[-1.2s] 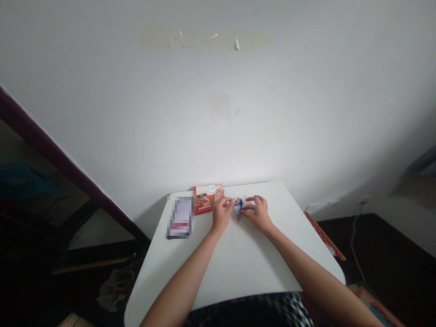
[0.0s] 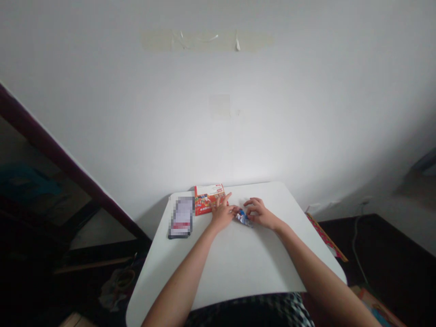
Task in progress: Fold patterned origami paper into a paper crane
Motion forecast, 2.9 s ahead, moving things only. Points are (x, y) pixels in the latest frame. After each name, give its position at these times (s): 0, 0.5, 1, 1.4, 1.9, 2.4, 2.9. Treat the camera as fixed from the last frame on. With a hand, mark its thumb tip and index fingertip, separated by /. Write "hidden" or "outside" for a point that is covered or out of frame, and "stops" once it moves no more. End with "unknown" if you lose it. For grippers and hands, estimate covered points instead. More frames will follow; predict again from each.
patterned paper crane: (242, 216) (240, 211) (241, 209) stops
right hand: (247, 217)/(246, 218) (246, 211)/(246, 211) (247, 208)/(247, 210) stops

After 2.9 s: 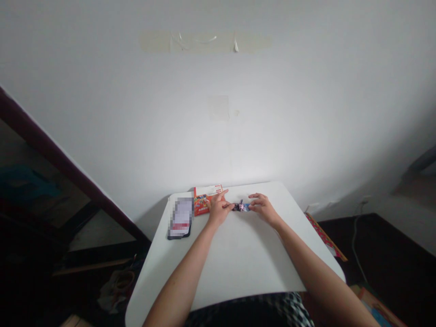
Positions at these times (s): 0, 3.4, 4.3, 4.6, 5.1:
patterned paper crane: (241, 207) (241, 207) (248, 198) (249, 199) (253, 197)
right hand: (248, 208)/(248, 208) (250, 206)/(251, 208) (256, 204)/(255, 201) stops

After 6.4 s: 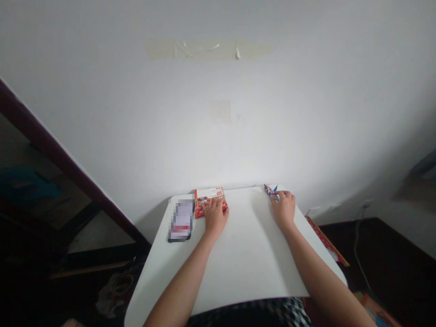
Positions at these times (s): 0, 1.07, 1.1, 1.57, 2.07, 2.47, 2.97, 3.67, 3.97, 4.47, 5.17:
red and blue patterned paper sheet: hidden hidden hidden hidden hidden (212, 200) (211, 199) (209, 198) (210, 198) (220, 200) (227, 203)
left hand: (226, 210)/(226, 200) (226, 210)/(224, 205) (226, 209)/(224, 205) (223, 210)/(223, 208) (220, 209)/(222, 213) (226, 211)/(226, 212) (224, 204)/(224, 204) (220, 202)/(221, 205) (217, 198)/(219, 200) (232, 203)/(233, 205) (221, 204)/(219, 197)
right hand: (274, 197)/(273, 194) (256, 206)/(254, 204) (256, 206)/(254, 204) (258, 206)/(256, 204) (259, 205)/(257, 204) (260, 205)/(257, 203) (259, 205)/(257, 204) (259, 206)/(257, 205) (259, 206)/(257, 205) (258, 206)/(255, 205) (246, 221)/(238, 213)

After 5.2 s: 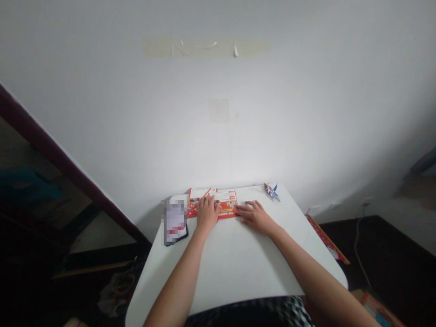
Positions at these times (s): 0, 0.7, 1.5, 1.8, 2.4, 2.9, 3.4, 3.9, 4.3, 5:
red and blue patterned paper sheet: (223, 203) (232, 205) (237, 207) (238, 207) stops
left hand: (217, 204)/(215, 197) (214, 204)/(210, 199) (224, 204)/(222, 196) (236, 212)/(238, 208) (238, 213)/(242, 204) (238, 213)/(234, 201) (240, 215)/(242, 205) (237, 213)/(236, 202) (238, 214)/(238, 204) (240, 227)/(237, 210)
right hand: (241, 220)/(234, 213) (248, 211)/(246, 213) (250, 213)/(249, 214) (251, 213)/(248, 211) (244, 215)/(240, 204) (248, 211)/(247, 199) (245, 213)/(239, 204) (245, 213)/(245, 199) (246, 213)/(244, 201) (247, 228)/(243, 209)

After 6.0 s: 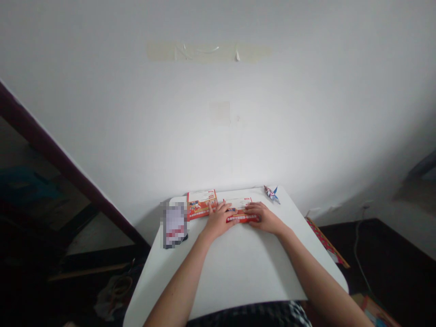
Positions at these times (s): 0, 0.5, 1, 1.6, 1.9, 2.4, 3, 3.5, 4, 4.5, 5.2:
left hand: (238, 221)/(238, 214) (240, 221)/(238, 212) (233, 211)/(233, 207) (231, 213)/(235, 210) (233, 213)/(235, 211) (232, 213)/(234, 210) (232, 212)/(234, 208) (233, 213)/(235, 209) (233, 212)/(237, 208) (232, 212)/(236, 208) (235, 213)/(239, 206)
right hand: (250, 224)/(243, 213) (253, 213)/(246, 210) (253, 209)/(253, 210) (253, 208)/(254, 201) (252, 210)/(252, 207) (253, 210)/(250, 207) (253, 210)/(249, 209) stops

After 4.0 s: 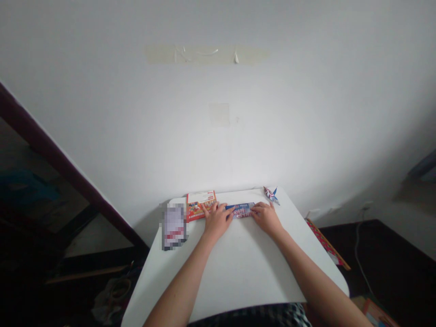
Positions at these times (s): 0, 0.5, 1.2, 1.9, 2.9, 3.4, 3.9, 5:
right hand: (252, 212)/(249, 211) (252, 212)/(249, 214) (252, 212)/(249, 213) (252, 212)/(249, 213) (249, 212)/(250, 215) (244, 215)/(250, 212) stops

